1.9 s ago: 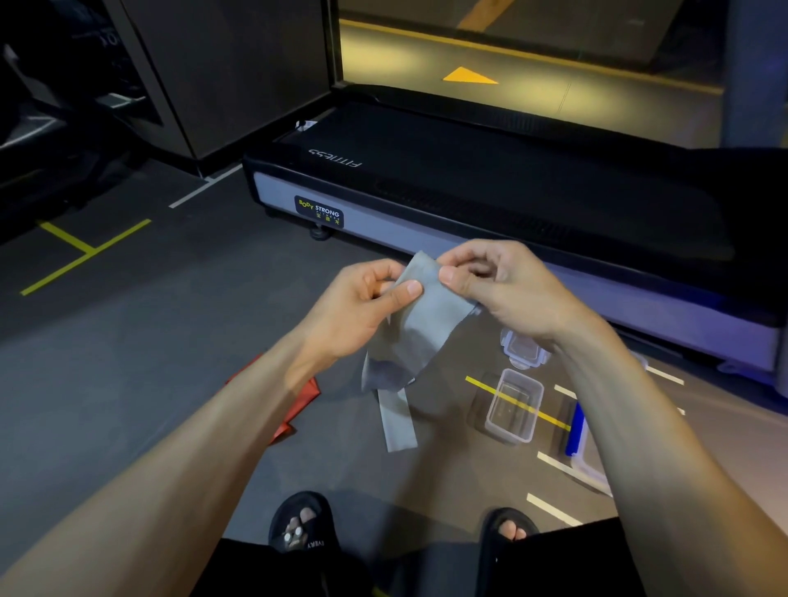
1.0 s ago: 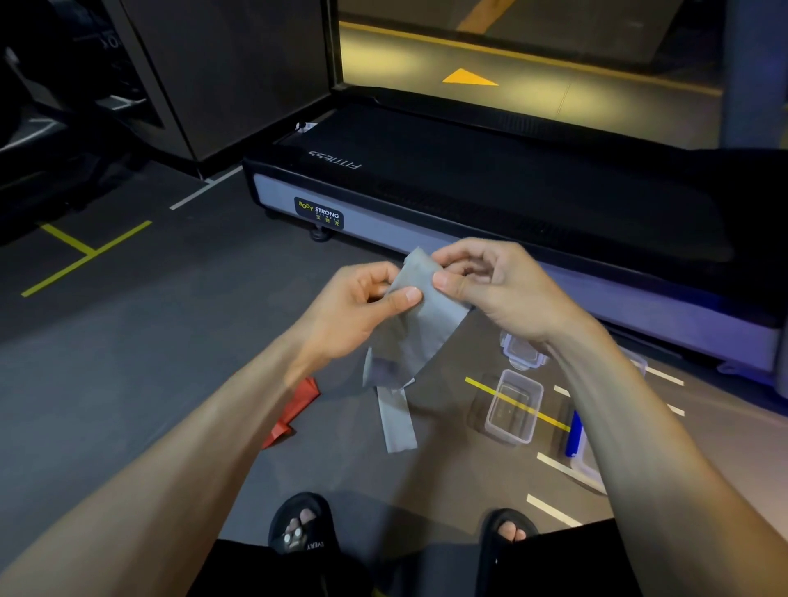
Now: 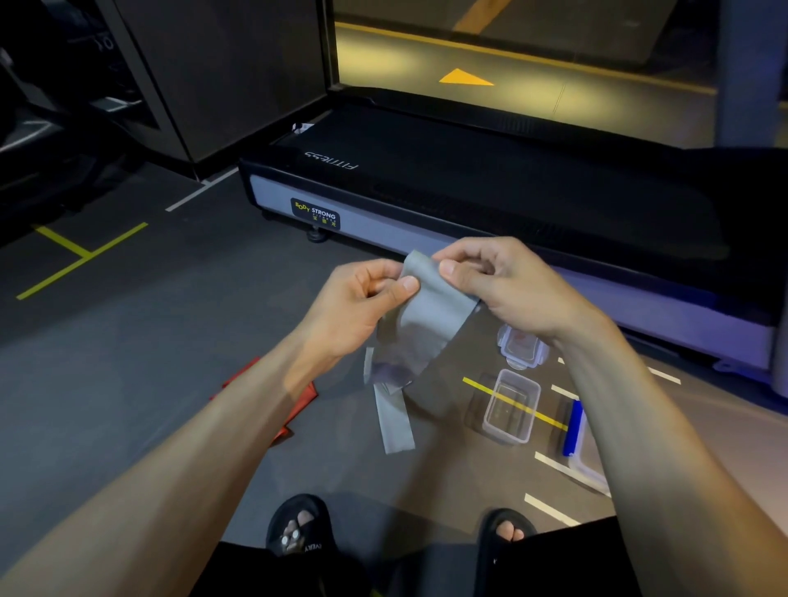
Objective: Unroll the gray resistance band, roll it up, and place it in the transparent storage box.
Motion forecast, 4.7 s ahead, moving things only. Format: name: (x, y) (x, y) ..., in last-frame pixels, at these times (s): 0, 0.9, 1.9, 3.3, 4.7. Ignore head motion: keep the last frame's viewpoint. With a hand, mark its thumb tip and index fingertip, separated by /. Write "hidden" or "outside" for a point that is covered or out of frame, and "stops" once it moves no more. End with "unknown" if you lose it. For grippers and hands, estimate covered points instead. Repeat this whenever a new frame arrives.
right hand: (439, 265)/(430, 272) (434, 264)/(426, 266) (438, 269)/(428, 274) (426, 278)/(426, 259) (427, 279)/(426, 272)

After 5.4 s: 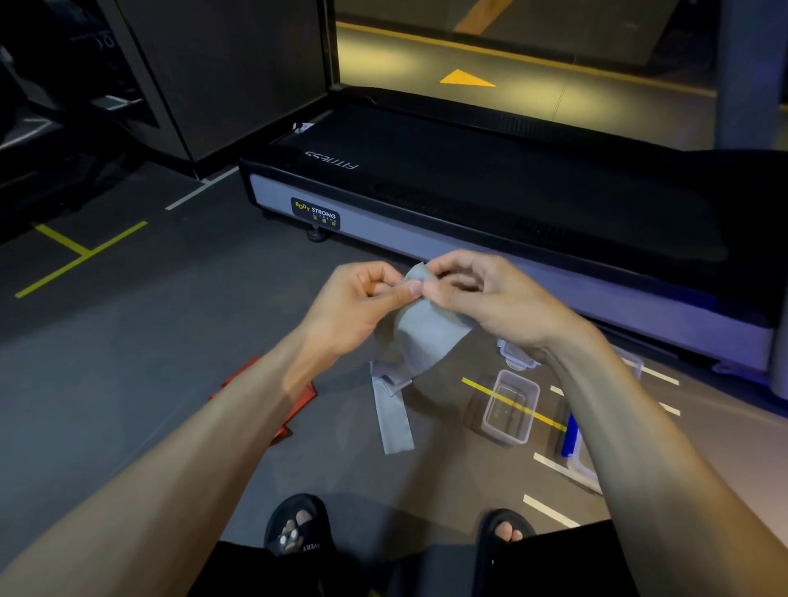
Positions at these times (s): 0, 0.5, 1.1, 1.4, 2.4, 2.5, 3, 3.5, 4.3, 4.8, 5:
gray resistance band: (427, 326) (434, 317) (431, 311) (435, 310) (436, 312) (435, 313) (436, 323) (434, 316) (430, 323) (435, 315) (436, 317)
left hand: (422, 284)/(408, 300) (423, 280)/(416, 296) (416, 284)/(425, 291) (422, 284)/(416, 315) (419, 272)/(420, 301) (418, 274)/(421, 304) (423, 288)/(424, 310) (418, 286)/(430, 301) (418, 278)/(422, 309) (417, 277)/(427, 301) (418, 276)/(429, 304)
right hand: (424, 287)/(421, 279) (440, 274)/(435, 265) (430, 280)/(434, 254) (437, 269)/(440, 248) (445, 264)/(438, 265) (443, 264)/(434, 268) (432, 280)/(433, 274) (435, 272)/(443, 255) (426, 278)/(429, 287) (438, 274)/(438, 265) (443, 272)/(442, 264)

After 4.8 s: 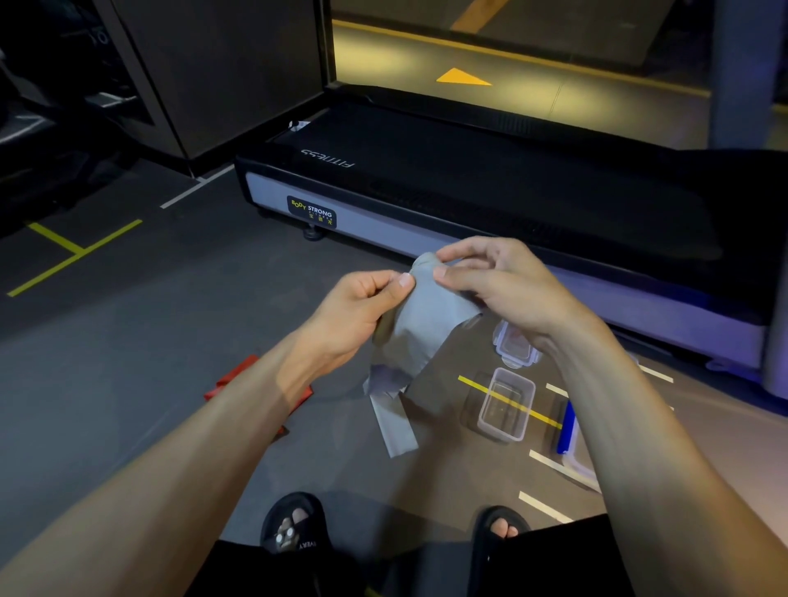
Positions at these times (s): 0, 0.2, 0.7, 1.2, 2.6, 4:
left hand: (412, 274)/(422, 298) (413, 273)/(424, 301) (412, 280)/(423, 296) (421, 276)/(417, 301) (420, 290)/(426, 301) (414, 291)/(414, 301)
right hand: (432, 271)/(433, 262) (438, 269)/(437, 261) (440, 268)/(438, 267) (418, 282)/(420, 280) (436, 268)/(441, 260) (424, 279)/(421, 266)

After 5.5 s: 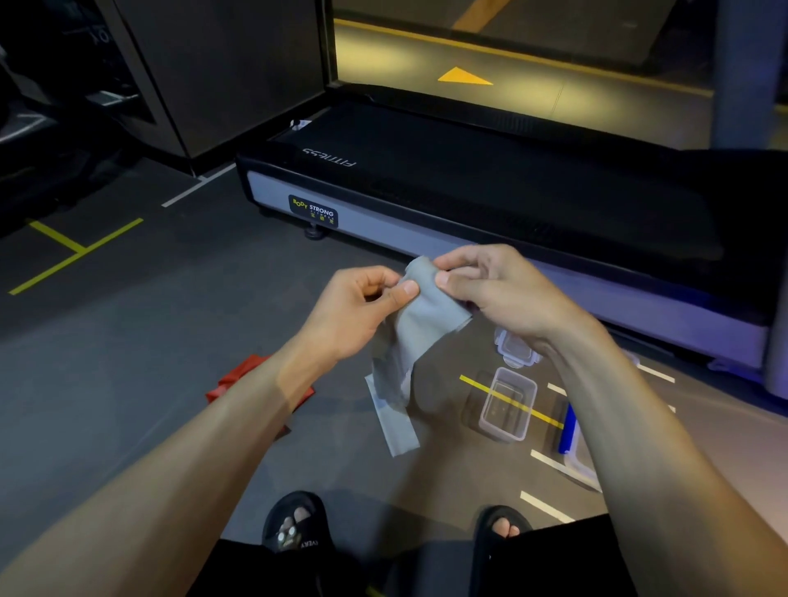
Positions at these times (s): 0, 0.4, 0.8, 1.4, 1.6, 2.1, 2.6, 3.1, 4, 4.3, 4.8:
left hand: (411, 286)/(411, 300) (422, 283)/(416, 300) (416, 272)/(409, 299) (419, 286)/(425, 306) (421, 276)/(419, 299) (423, 280)/(415, 308) (419, 277)/(415, 303) (420, 278)/(415, 305) (416, 277)/(405, 307) (413, 273)/(398, 309) (412, 278)/(406, 308)
right hand: (437, 279)/(427, 277) (420, 283)/(423, 285) (431, 269)/(427, 277) (431, 271)/(427, 262) (436, 263)/(432, 255) (416, 286)/(419, 268) (438, 269)/(431, 264) (424, 283)/(422, 270) (417, 286)/(414, 274) (430, 269)/(420, 253) (414, 285)/(419, 255)

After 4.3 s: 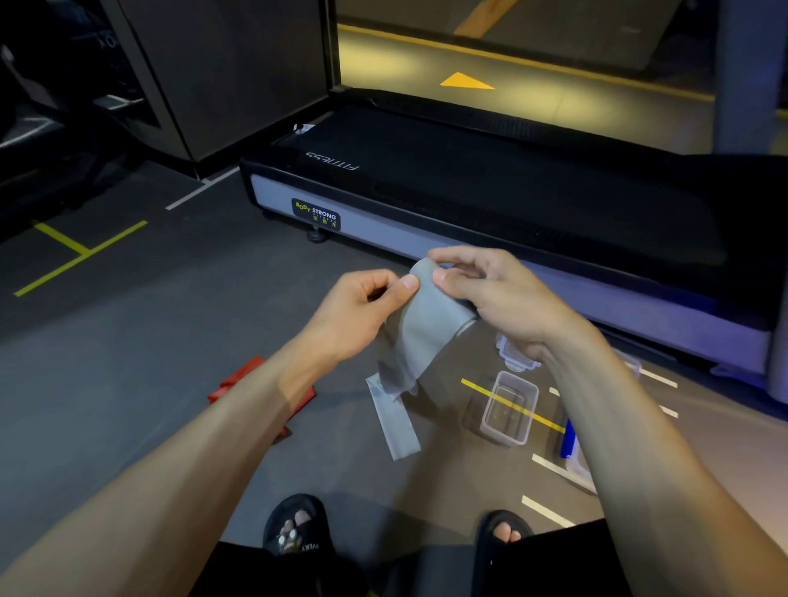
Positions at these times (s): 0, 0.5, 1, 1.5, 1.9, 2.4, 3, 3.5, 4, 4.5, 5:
left hand: (416, 277)/(401, 313) (415, 282)/(408, 312) (420, 280)/(398, 311) (414, 283)/(405, 308) (413, 272)/(385, 308) (410, 288)/(393, 320) (424, 276)/(410, 312) (420, 284)/(426, 306) (419, 278)/(404, 313) (421, 277)/(411, 307) (421, 296)/(420, 308)
right hand: (432, 274)/(423, 257) (417, 289)/(421, 259) (415, 299)/(417, 280) (434, 293)/(439, 263) (429, 282)/(427, 269) (428, 292)/(428, 282) (415, 291)/(426, 272) (428, 279)/(440, 266) (425, 279)/(421, 301) (431, 277)/(430, 278) (433, 274)/(433, 270)

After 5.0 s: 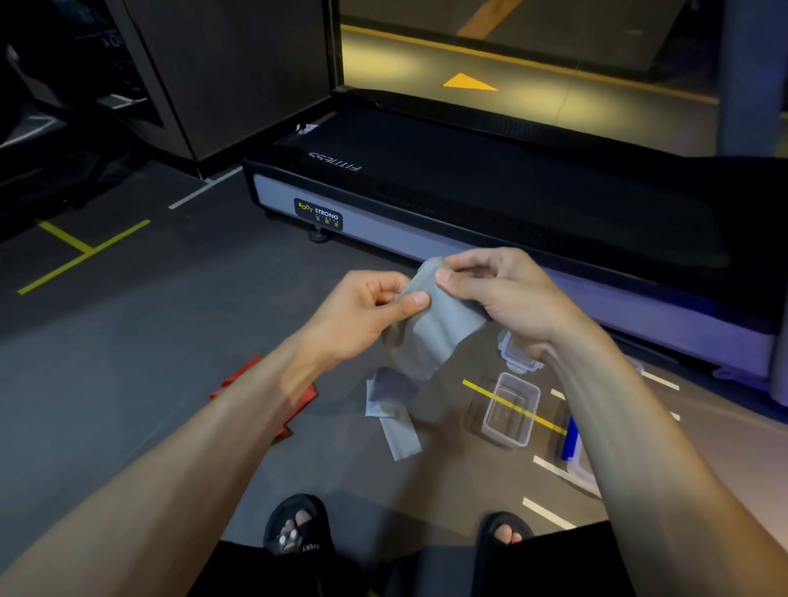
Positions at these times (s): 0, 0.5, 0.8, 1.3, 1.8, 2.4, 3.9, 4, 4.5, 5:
left hand: (425, 297)/(423, 309) (425, 282)/(413, 315) (426, 283)/(407, 318) (421, 286)/(423, 304) (424, 277)/(414, 306) (417, 299)/(428, 306) (424, 277)/(412, 312) (425, 279)/(417, 310) (422, 278)/(426, 309) (425, 299)/(430, 297)
right hand: (436, 275)/(437, 271) (441, 271)/(433, 279) (427, 299)/(423, 286) (444, 277)/(439, 259) (439, 269)/(428, 274) (431, 280)/(443, 250) (425, 285)/(424, 283) (431, 280)/(429, 273) (440, 273)/(439, 260) (446, 275)/(450, 262)

